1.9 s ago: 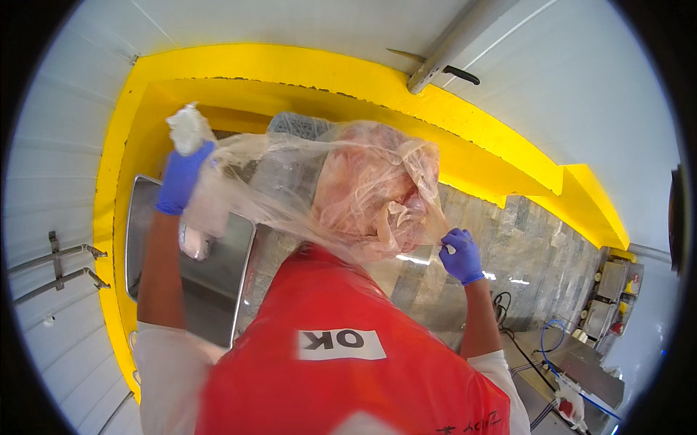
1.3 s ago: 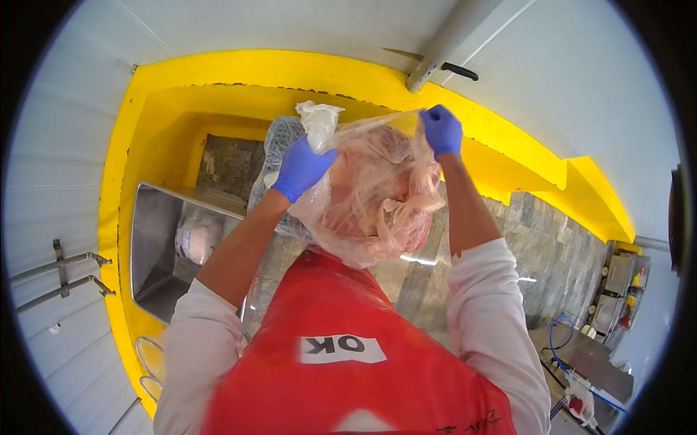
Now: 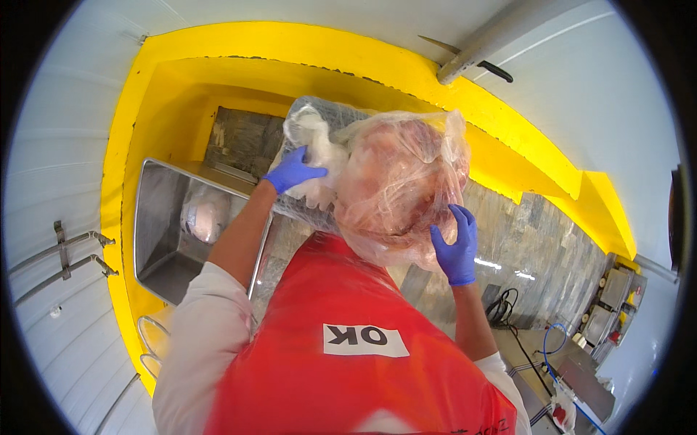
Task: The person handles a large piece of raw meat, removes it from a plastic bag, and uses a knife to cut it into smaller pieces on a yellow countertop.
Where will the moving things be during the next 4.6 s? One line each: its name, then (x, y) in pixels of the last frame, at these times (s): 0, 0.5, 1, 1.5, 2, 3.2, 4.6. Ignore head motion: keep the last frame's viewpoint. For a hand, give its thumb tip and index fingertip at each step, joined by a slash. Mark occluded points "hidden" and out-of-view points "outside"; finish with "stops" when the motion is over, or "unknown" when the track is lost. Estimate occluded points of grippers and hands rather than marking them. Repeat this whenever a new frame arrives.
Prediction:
clear plastic bag wrapping: (318, 161) (291, 143) (324, 148) (340, 155) (306, 134) (336, 154) (407, 164)
left hand: (325, 172)/(313, 148) (273, 165)/(270, 139) (325, 140)/(314, 128) (346, 155)/(334, 124) (304, 134)/(283, 116) (331, 157)/(335, 160) (408, 184)/(392, 138)
right hand: (434, 229)/(451, 207) (345, 141)/(342, 118) (324, 165)/(336, 112) (347, 156)/(356, 121) (454, 152)/(466, 144) (463, 248)/(469, 241) (425, 217)/(427, 218)

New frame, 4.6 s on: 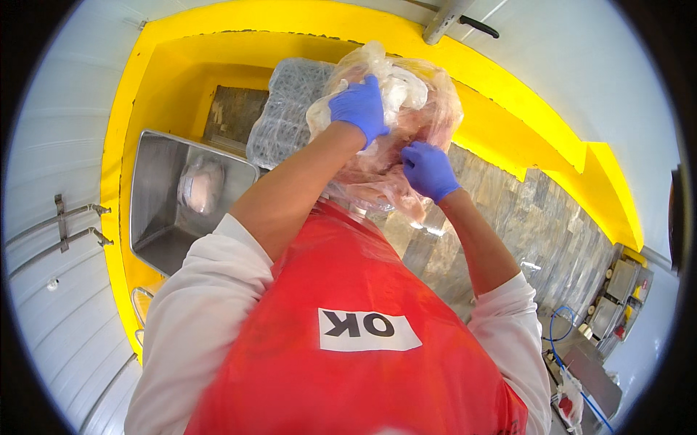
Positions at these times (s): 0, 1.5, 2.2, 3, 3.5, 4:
right hand: (407, 163)/(409, 163) (388, 221)/(393, 206) (434, 178)/(435, 178) (412, 182)/(422, 187) (460, 171)/(448, 168) (483, 213)/(476, 214)

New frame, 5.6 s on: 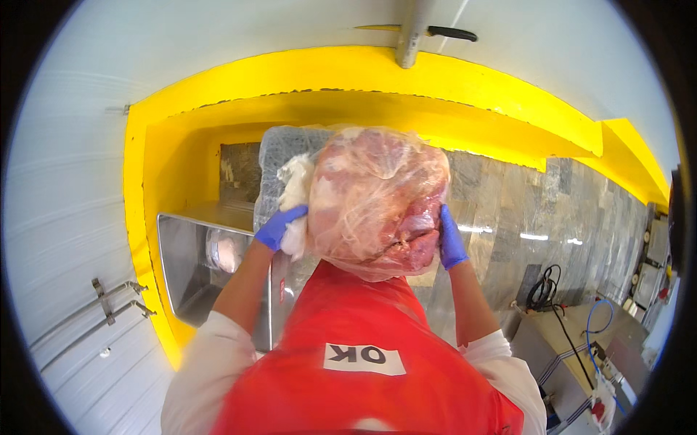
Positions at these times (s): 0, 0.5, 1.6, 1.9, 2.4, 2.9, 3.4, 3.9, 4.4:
large raw pork leg: (378, 201) (380, 198) (379, 198) (357, 204) (299, 186) (256, 181) (259, 176) (256, 184) (295, 197)
clear plastic bag wrapping: (296, 198) (303, 180) (302, 170) (293, 169) (344, 166) (300, 171) (360, 223) (307, 255) (307, 255)
left hand: (303, 208)/(310, 205) (313, 178)/(333, 180) (335, 187)/(316, 165) (303, 174)/(309, 166) (266, 165)/(288, 161) (278, 181)/(245, 112) (260, 191)/(233, 127) (265, 207)/(227, 144) (277, 220)/(266, 194)
right hand: (443, 208)/(430, 205) (455, 195)/(437, 192) (460, 182)/(435, 177) (441, 190)/(418, 184) (336, 176)/(350, 163) (297, 186)/(308, 181) (400, 243)/(404, 238) (257, 124)/(265, 98) (334, 127)/(331, 95)

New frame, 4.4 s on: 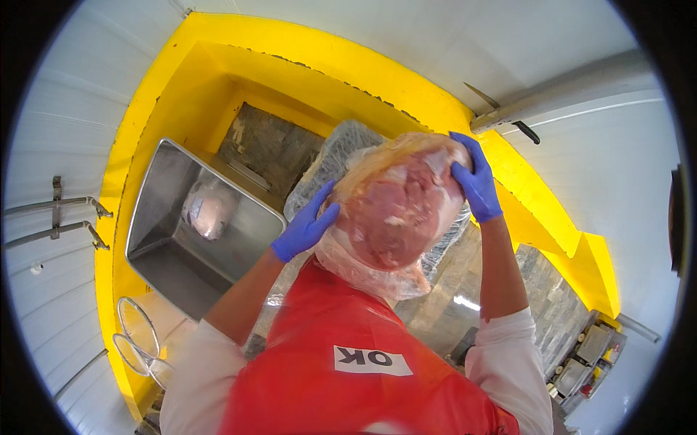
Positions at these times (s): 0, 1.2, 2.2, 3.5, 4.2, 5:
large raw pork leg: (397, 204) (419, 240) stops
clear plastic bag wrapping: (370, 272) (419, 199) (368, 196) (371, 192) (373, 184) (378, 180)
left hand: (341, 213)/(328, 180) (436, 219)/(440, 215) (351, 273)/(343, 246) (364, 204)/(341, 184) (368, 198)/(359, 194) (371, 204)/(376, 210)
right hand: (449, 164)/(453, 137) (452, 246)/(483, 234) (458, 244)/(477, 230) (451, 266)/(453, 257) (452, 265)/(449, 255) (466, 256)/(448, 248)

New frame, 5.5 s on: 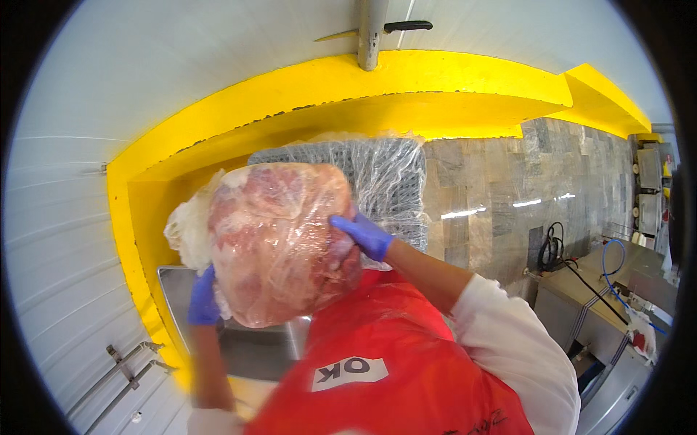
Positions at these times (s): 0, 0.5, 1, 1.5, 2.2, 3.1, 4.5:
large raw pork leg: (285, 241) (263, 225) (266, 243) (305, 255) (331, 216) (321, 207) (328, 212)
clear plastic bag wrapping: (198, 228) (187, 233) (188, 203) (258, 159) (343, 162) (400, 191) (503, 153)
left hand: (212, 262)/(223, 251) (214, 251)/(213, 240) (212, 218)/(210, 203) (324, 204)/(297, 180) (269, 199)/(261, 192) (434, 273)/(439, 260) (349, 183)/(353, 163)
right hand: (329, 220)/(329, 204) (298, 241)/(319, 201) (287, 278)/(274, 206) (265, 200)/(280, 133) (378, 157)/(368, 143) (410, 215)/(408, 171) (506, 151)/(515, 131)

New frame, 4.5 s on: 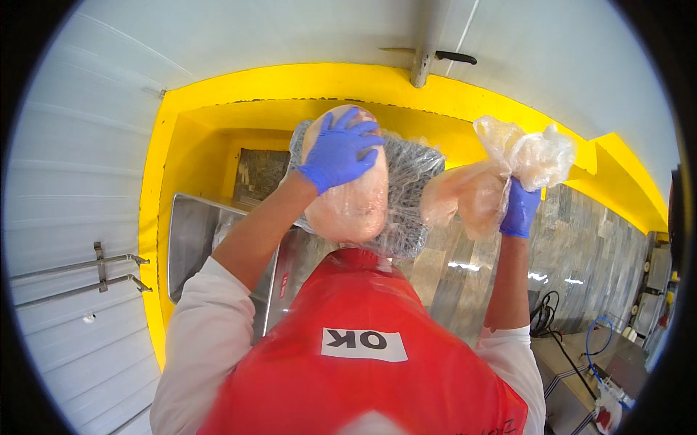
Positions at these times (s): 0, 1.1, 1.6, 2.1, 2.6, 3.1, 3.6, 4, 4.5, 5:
large raw pork leg: (346, 179) (387, 178) (375, 204) (375, 204) (375, 204) (375, 204) (375, 204) (387, 190) (386, 182) (371, 178)
clear plastic bag wrapping: (506, 174) (535, 238) (299, 225) (197, 365) (171, 399) hidden hidden hidden hidden hidden
left hand: (371, 154)/(379, 141) (427, 234)/(430, 206) (284, 268)/(293, 232) (200, 373)/(189, 356) (159, 403)/(164, 397) (228, 325)/(230, 322) (268, 252)/(272, 252) (352, 212)/(355, 212) (336, 188)/(336, 185) (346, 176)/(346, 174)
right hand: (509, 171)/(522, 159) (539, 237)/(534, 230) (321, 226)/(316, 205) (252, 326)/(233, 307) (278, 302)/(267, 282) (420, 297)/(432, 279) (419, 235)/(439, 209) (416, 202)/(436, 169) (420, 206)/(443, 179) (408, 183)/(439, 148)

